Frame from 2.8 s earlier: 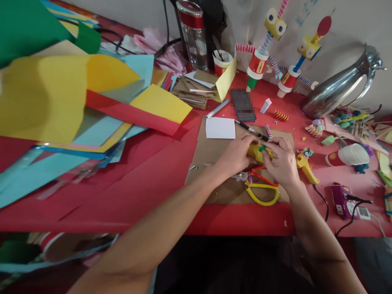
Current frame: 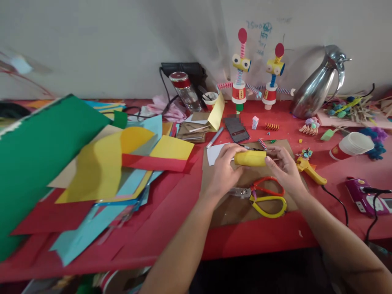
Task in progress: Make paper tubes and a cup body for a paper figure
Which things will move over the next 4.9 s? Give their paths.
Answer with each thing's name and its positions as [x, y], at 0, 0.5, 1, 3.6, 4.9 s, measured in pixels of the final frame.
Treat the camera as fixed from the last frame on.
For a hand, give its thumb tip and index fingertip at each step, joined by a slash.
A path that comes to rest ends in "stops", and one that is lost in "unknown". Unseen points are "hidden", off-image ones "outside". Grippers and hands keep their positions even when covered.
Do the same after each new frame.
yellow paper tube: [251, 158] [255, 155] [258, 160] hidden [185, 155]
red and white paper cup: hidden hidden hidden [342, 116] [250, 151]
left hand: [244, 164]/[246, 152] [249, 156]/[246, 162] [258, 162]/[256, 162] [201, 144]/[208, 137] [223, 160]/[227, 131]
right hand: [264, 158]/[264, 150] [266, 159]/[264, 155] [259, 164]/[259, 159] [361, 118]/[357, 122] [259, 153]/[261, 156]

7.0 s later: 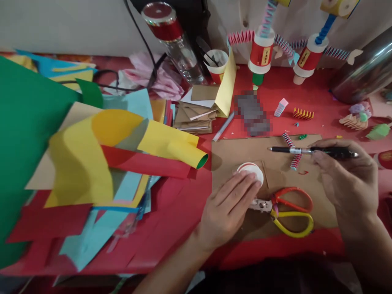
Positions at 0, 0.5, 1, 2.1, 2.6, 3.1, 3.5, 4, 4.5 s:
red and white paper cup: [251, 176] [251, 185] hidden [245, 182] [248, 185] [248, 182] [249, 179] [252, 174] [254, 173]
black pen: [312, 151] [291, 155] [287, 154] [282, 159] [283, 162] [284, 164] [287, 183] [265, 217] [240, 250]
right hand: [312, 152]/[318, 147] [286, 161]/[284, 152] [284, 160]/[281, 149] [276, 160]/[271, 157] [279, 164]/[273, 158] [278, 165]/[272, 160] [282, 187]/[276, 180] [268, 236]/[257, 230] [241, 242]/[234, 232]

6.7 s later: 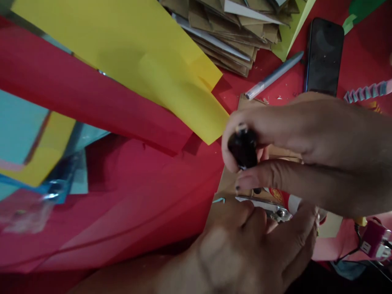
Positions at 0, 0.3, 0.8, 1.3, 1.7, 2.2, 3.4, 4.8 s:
red and white paper cup: [291, 201] [291, 199] [291, 196] [291, 194] [291, 188] [291, 189] [280, 123] [285, 114]
black pen: [244, 151] [236, 175] hidden [265, 143] [310, 120] [360, 144] [343, 233] [348, 221]
left hand: [272, 241]/[311, 227] [256, 230]/[289, 222] unknown

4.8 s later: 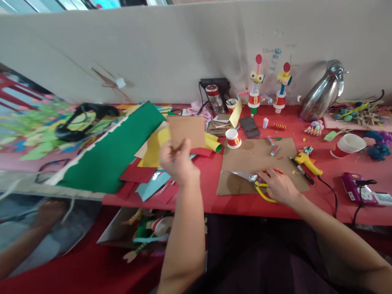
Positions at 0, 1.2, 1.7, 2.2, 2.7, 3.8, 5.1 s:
scissors with red and yellow handles: [257, 180] [263, 155] stops
small cardboard square, white on one side: [186, 131] [230, 129] [242, 138] [242, 139] [242, 138] [243, 142] [243, 146]
left hand: [189, 141]/[181, 143] [235, 134]/[233, 137] [246, 140]/[245, 148] [245, 141]/[246, 144] [243, 138]/[244, 136] [246, 144]/[244, 144] [250, 146]/[245, 147]
right hand: [270, 185]/[258, 175] [257, 163]/[256, 159] [263, 160]/[259, 161] [261, 157]/[261, 163] [259, 155]/[261, 163] [264, 154]/[263, 164] [264, 158]/[262, 168]

